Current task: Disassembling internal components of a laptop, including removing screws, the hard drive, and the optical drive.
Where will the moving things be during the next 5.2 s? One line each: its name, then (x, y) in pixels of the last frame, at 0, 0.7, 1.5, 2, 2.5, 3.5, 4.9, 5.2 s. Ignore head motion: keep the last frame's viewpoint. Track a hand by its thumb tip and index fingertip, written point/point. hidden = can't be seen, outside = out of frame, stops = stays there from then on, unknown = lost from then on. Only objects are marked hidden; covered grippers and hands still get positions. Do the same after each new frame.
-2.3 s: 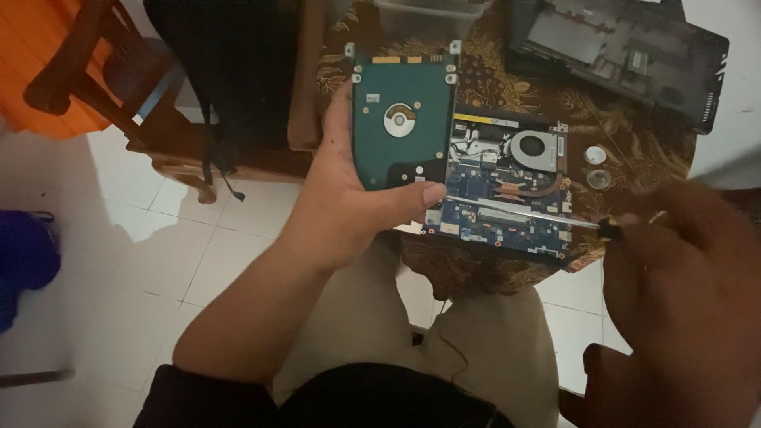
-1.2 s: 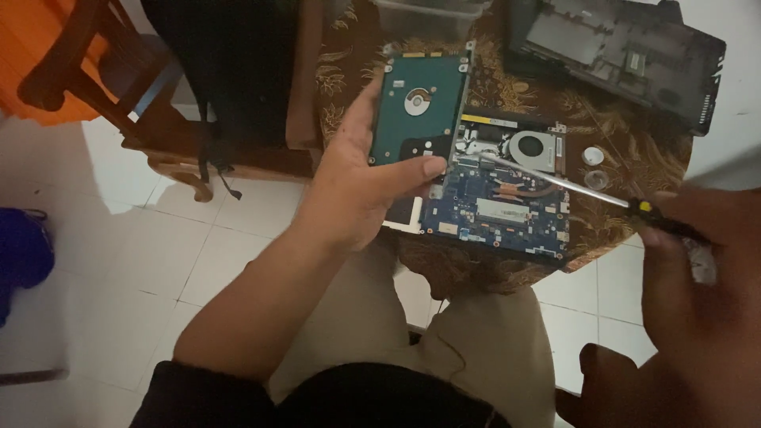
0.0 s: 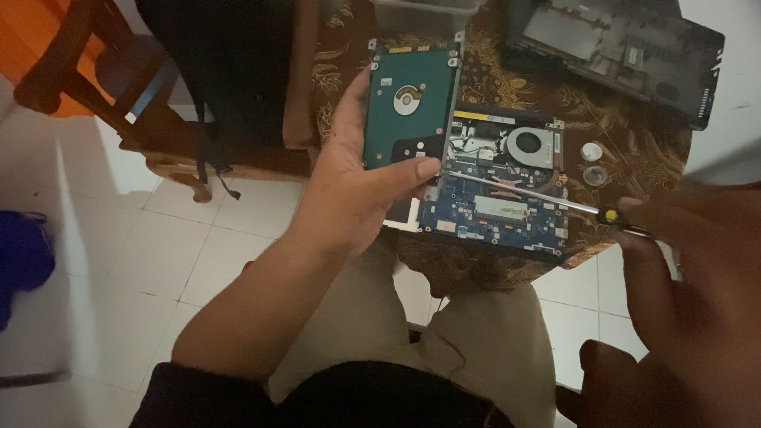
hard drive with green circuit board: (408, 108) (417, 116) (408, 110) (405, 108) (403, 109) (427, 119) (454, 182) (450, 181)
perforated metal drive caddy: (410, 113) (419, 121) (410, 116) (407, 114) (405, 113) (430, 130) hidden hidden
black and yellow screwdriver: (604, 214) (604, 218) (602, 215) (599, 211) (594, 211) (595, 190) (459, 214) (457, 213)
left hand: (424, 170)/(388, 69) (433, 183)/(391, 71) (426, 172)/(386, 70) (423, 168)/(382, 72) (423, 166)/(382, 70) (435, 164)/(439, 143) (428, 179)/(448, 193) (429, 191)/(449, 193)
right hand: (631, 240)/(642, 206) (637, 239)/(628, 225) (637, 241)/(628, 204) (640, 238)/(632, 213) (615, 232)/(630, 198) (619, 219)/(612, 187) (480, 222)/(476, 196) (472, 219)/(481, 197)

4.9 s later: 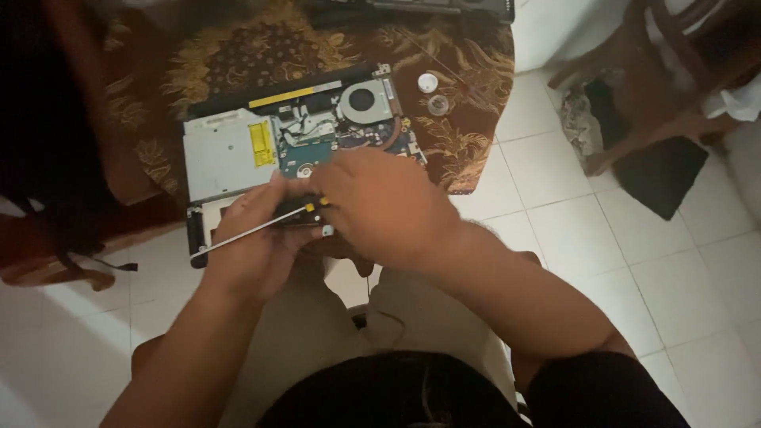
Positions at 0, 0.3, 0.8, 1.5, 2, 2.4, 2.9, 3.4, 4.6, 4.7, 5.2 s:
hard drive with green circuit board: (307, 170) (300, 172) (302, 175) (296, 158) (324, 175) (391, 129) (313, 188) (328, 176) (336, 196) (330, 198) (316, 209)
perforated metal drive caddy: hidden hidden (306, 181) (308, 178) (310, 176) (275, 171) (304, 194) (318, 184) (319, 195) (314, 202) (309, 211)
black and yellow screwdriver: (306, 208) (305, 207) (450, 54) (403, 107) (352, 164) (425, 82) (377, 166) (355, 201) (397, 177) (386, 186) (363, 215)
left hand: (276, 179)/(306, 183) (280, 192)/(307, 184) (300, 200)/(293, 140) (292, 179)/(282, 144) (293, 176)/(315, 145) (233, 165)/(284, 140) (284, 179)/(330, 156) (305, 188)/(336, 157) (282, 168)/(314, 160) (294, 178)/(330, 172) (309, 199)/(339, 151)
right hand: (331, 207)/(316, 183) (324, 206)/(323, 182) (446, 68)/(456, 59) (322, 188)/(342, 143) (316, 233)/(338, 179) (455, 149)/(383, 74) (328, 258)/(358, 182) (323, 251)/(322, 180) (355, 263)/(373, 180) (336, 274)/(358, 195) (331, 266)/(345, 204)

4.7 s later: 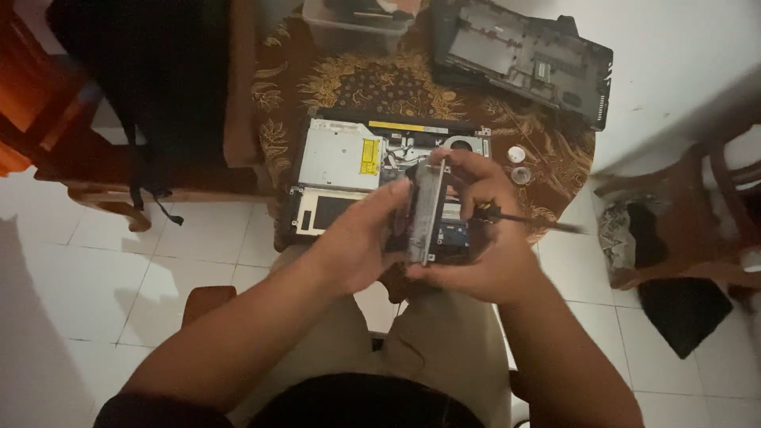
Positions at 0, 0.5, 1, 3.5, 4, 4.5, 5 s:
hard drive with green circuit board: (428, 212) (408, 218) (406, 221) (482, 27) (485, 39) (491, 48) (491, 48)
perforated metal drive caddy: (414, 212) (401, 218) (391, 216) (455, 38) (459, 40) stops
black and yellow screwdriver: (490, 214) (448, 235) (445, 227) outside (503, 30) (520, 75) (543, 135)
left hand: (399, 188)/(423, 192) (408, 208)/(435, 178) (384, 201)/(416, 209) unknown
right hand: (420, 275)/(466, 215) (403, 270)/(440, 220) (403, 278)/(432, 211) (477, 43)/(491, 9) (486, 65)/(483, 20) (492, 52)/(506, 20) (529, 143)/(538, 126)

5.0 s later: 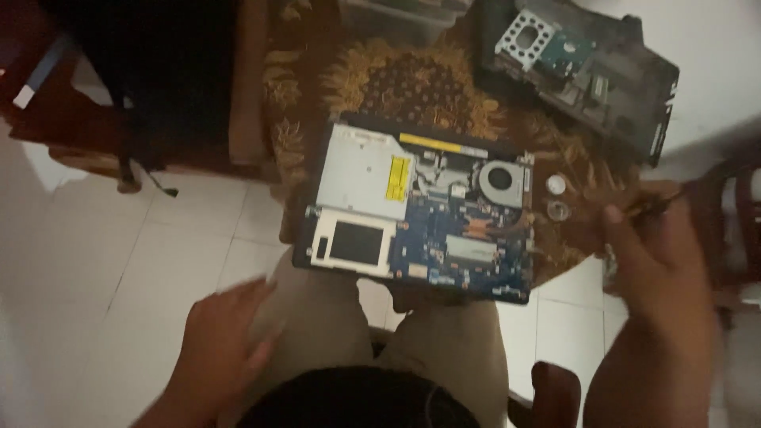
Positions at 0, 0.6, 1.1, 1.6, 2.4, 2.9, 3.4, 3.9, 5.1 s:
black and yellow screwdriver: (630, 214) (649, 293) (616, 276) (622, 286) (618, 230) (621, 242) (630, 247) (666, 388) (621, 420)
silver optical drive with yellow label: (365, 174) (365, 174) (365, 174) (365, 174) (343, 182) (335, 176) (326, 156) (525, 344) (523, 339)
open laptop with exposed motherboard: (419, 210) (419, 210) (408, 215) (407, 229) (437, 252) stops
left hand: (275, 337)/(272, 288) (282, 249)/(282, 223) (302, 258)/(287, 209) (284, 248)/(280, 205) (314, 204)/(281, 179) (306, 188)/(272, 171) (294, 164)/(276, 140) (442, 383)/(432, 375) (438, 374)/(462, 372)
right hand: (609, 217)/(625, 201) (631, 352)/(642, 306) (649, 312)/(670, 275) (643, 272)/(691, 252) (609, 249)/(607, 220) (619, 255)/(619, 227) (616, 261)/(616, 233) (582, 360)/(599, 319) (573, 360)/(627, 339)

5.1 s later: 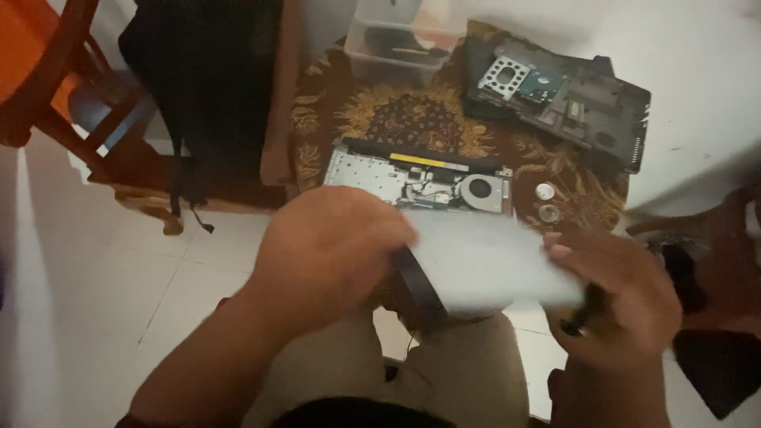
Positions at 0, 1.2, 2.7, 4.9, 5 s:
black and yellow screwdriver: (579, 321) (736, 178) hidden (537, 206) (529, 206)
silver optical drive with yellow label: (490, 262) (671, 135) (621, 139) stops
left hand: (401, 252)/(410, 233) (272, 305)/(271, 284) (314, 294)/(297, 252) unknown
right hand: (539, 283)/(569, 245) (700, 173)/(703, 170) (658, 152)/(666, 162) (532, 215)/(577, 180) (524, 213)/(570, 179)

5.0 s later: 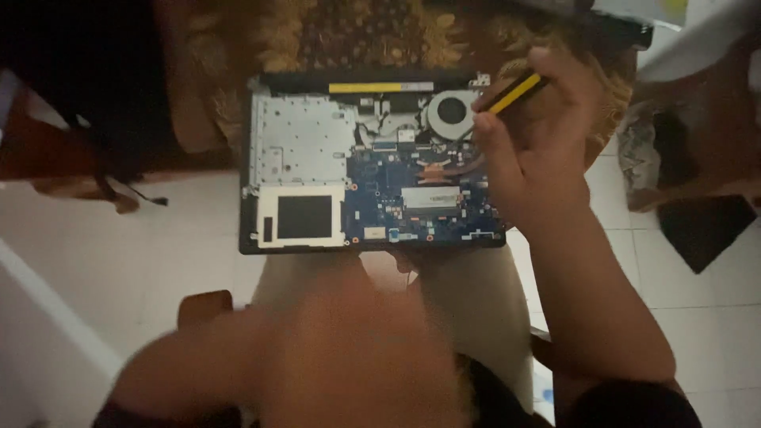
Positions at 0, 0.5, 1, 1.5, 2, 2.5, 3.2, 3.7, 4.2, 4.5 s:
black and yellow screwdriver: (485, 111) (467, 116) (459, 122) (443, 125) (424, 119) (438, 105) (439, 102) (441, 115) (435, 113) (438, 107)
left hand: (471, 331)/(459, 332) (386, 179)/(398, 159) (389, 180)/(403, 157) (384, 172)/(404, 155) (384, 159)/(405, 142) (426, 129)/(434, 129) (433, 126)/(426, 130) (434, 138)/(435, 115) (420, 129)/(429, 118) (422, 131)/(437, 106)
right hand: (481, 120)/(540, 59) (473, 105)/(523, 68) (471, 101)/(512, 74) (462, 113)/(485, 84) (434, 95)/(449, 73) (477, 73)/(487, 51) (455, 87)/(479, 56) (442, 93)/(450, 77) (452, 86)/(456, 67) (454, 84)/(470, 53)

